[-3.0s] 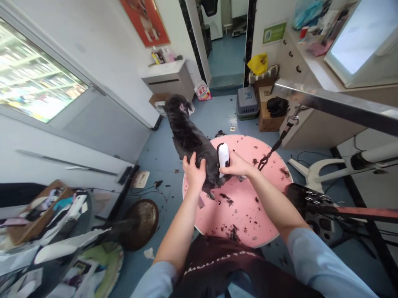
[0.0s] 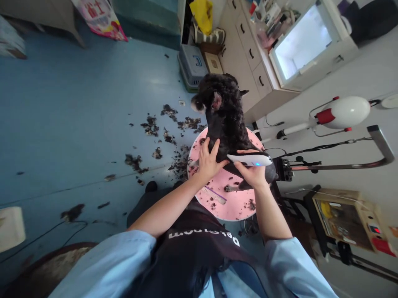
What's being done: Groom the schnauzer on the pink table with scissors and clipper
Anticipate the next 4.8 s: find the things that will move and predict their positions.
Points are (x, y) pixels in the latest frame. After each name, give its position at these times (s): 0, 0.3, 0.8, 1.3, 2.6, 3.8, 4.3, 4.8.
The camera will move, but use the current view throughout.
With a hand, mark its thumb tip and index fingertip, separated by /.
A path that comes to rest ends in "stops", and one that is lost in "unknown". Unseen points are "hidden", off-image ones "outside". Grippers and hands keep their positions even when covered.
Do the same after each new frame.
white electric hair clipper: (250, 160) (241, 158) (232, 146) (246, 140) (211, 143) (189, 124) (197, 123) (202, 126)
dark grey schnauzer: (227, 132) (224, 132) (223, 133) (230, 134) (232, 132) (235, 148) (239, 149) (238, 150)
left hand: (228, 160)/(218, 140) (225, 160)/(211, 139) (203, 133)/(208, 132) (218, 130)/(216, 125) (204, 122)/(203, 121) (217, 103)/(214, 105) (217, 100)/(213, 104) (213, 92)/(212, 96)
right hand: (236, 162)/(242, 154) (229, 157)/(234, 149) (216, 150)/(221, 143) (223, 141)/(234, 133) (198, 145)/(208, 139) (192, 113)/(194, 119) (196, 117)/(200, 119) (196, 122)/(205, 119)

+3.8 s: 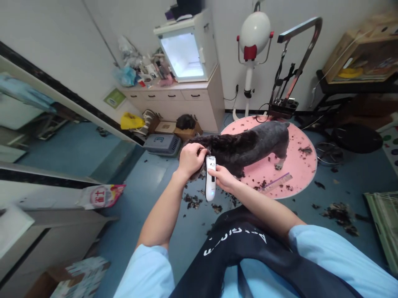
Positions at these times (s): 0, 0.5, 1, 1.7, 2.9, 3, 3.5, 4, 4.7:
white electric hair clipper: (211, 177) (212, 170) (215, 166) (216, 163) (213, 173) (214, 172) (215, 173) (216, 169) (226, 178)
left hand: (204, 149)/(205, 152) (202, 149)/(203, 152) (196, 149)/(197, 151) (195, 151)/(197, 152) (201, 150)/(204, 151) (201, 150)/(204, 151) (200, 150)/(203, 150) (201, 150)/(204, 150) (178, 154)/(186, 156)
right hand: (205, 172)/(208, 170) (208, 170)/(209, 166) (211, 170)/(210, 161) (214, 166)/(210, 158) (204, 167)/(208, 162) (206, 167)/(208, 162) (207, 172)/(208, 164) (207, 168)/(208, 162) (220, 182)/(216, 176)

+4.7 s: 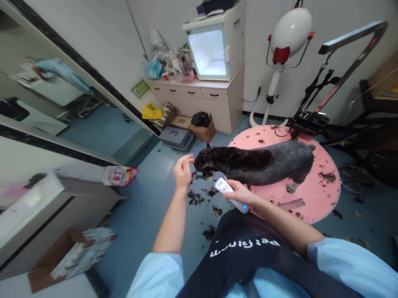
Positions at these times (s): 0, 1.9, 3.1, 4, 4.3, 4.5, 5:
white electric hair clipper: (231, 194) (220, 178) (211, 133) (217, 142) (219, 148) (220, 151) (214, 176)
dark grey schnauzer: (259, 164) (240, 155) (242, 160) (238, 161) (239, 160) (240, 162) (238, 159)
left hand: (186, 160)/(194, 164) (214, 162)/(215, 167) (214, 165)/(211, 170) (207, 166)/(204, 171) (205, 167)/(202, 170) (204, 167)/(202, 169) (200, 168)/(198, 169)
right hand: (224, 196)/(221, 188) (216, 172)/(219, 173) (200, 145)/(211, 135) (207, 150)/(212, 146) (208, 154)/(213, 150) (207, 158)/(214, 153) (203, 179)/(215, 171)

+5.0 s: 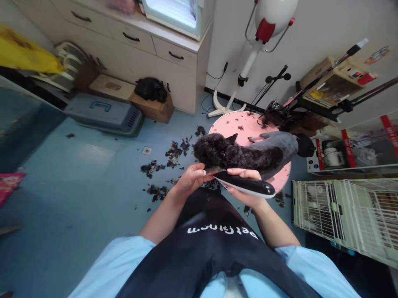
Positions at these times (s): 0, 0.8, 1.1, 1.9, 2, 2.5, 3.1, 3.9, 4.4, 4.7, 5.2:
white electric hair clipper: (245, 184) (247, 192) (257, 200) (259, 152) (254, 152) (242, 154) (248, 155) (248, 165) (248, 164) (251, 165) (263, 182)
dark grey schnauzer: (250, 156) (252, 159) (257, 159) (255, 146) (256, 145) (257, 147) (259, 147) (256, 145) (256, 146) (256, 149) (250, 159)
left hand: (209, 173)/(200, 173) (206, 167)/(205, 173) (238, 145)/(233, 147) (241, 135)/(233, 136) (243, 136)/(235, 136) (244, 141)/(240, 143) (246, 143)/(241, 145) (236, 137)/(233, 140) (235, 139)/(232, 142) (234, 139)/(232, 142) (236, 142)/(229, 146)
right hand: (228, 189)/(243, 177) (234, 193)/(242, 185) (259, 199)/(256, 192) (241, 140)/(259, 144) (236, 139)/(255, 143) (231, 141)/(250, 149) (234, 144)/(254, 148) (241, 154)/(250, 169) (244, 153)/(251, 169) (250, 156)/(254, 168) (265, 178)/(269, 185)

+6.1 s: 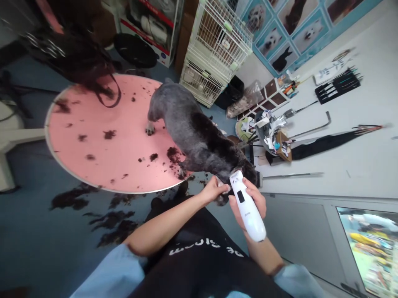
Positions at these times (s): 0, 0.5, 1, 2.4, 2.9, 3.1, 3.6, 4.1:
white electric hair clipper: (247, 205) (255, 204) (247, 196) (223, 186) (220, 187) (206, 184) (198, 175) (201, 172)
dark grey schnauzer: (198, 135) (196, 134) (197, 133) hidden hidden hidden (209, 136) (213, 133)
right hand: (230, 198)/(246, 191) (237, 197)/(249, 191) (233, 193)/(247, 188) (218, 193)/(218, 178) (212, 189)/(211, 177) (203, 189)/(200, 178) (188, 177)/(188, 167) (195, 177)/(194, 166)

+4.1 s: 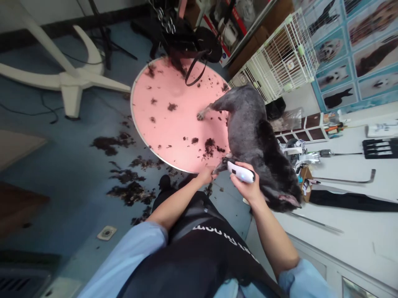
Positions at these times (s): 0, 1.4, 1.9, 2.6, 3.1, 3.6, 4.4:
white electric hair clipper: (241, 172) (226, 155) (216, 167) (232, 196) (246, 203) (248, 190) (246, 175)
dark grey schnauzer: (255, 141) (262, 136) (261, 143) (259, 144) (256, 142) stops
left hand: (217, 175)/(216, 175) (214, 188)/(213, 189) (213, 192)/(212, 191) (215, 202)/(213, 196) (225, 210)/(221, 200) (225, 212)/(223, 212) (233, 220)/(224, 219)
right hand: (233, 174)/(236, 164) (223, 159)/(224, 152) (214, 176)/(216, 170) (234, 206)/(229, 196) (247, 217)/(239, 203) (244, 198)/(241, 194) (248, 175)/(244, 173)

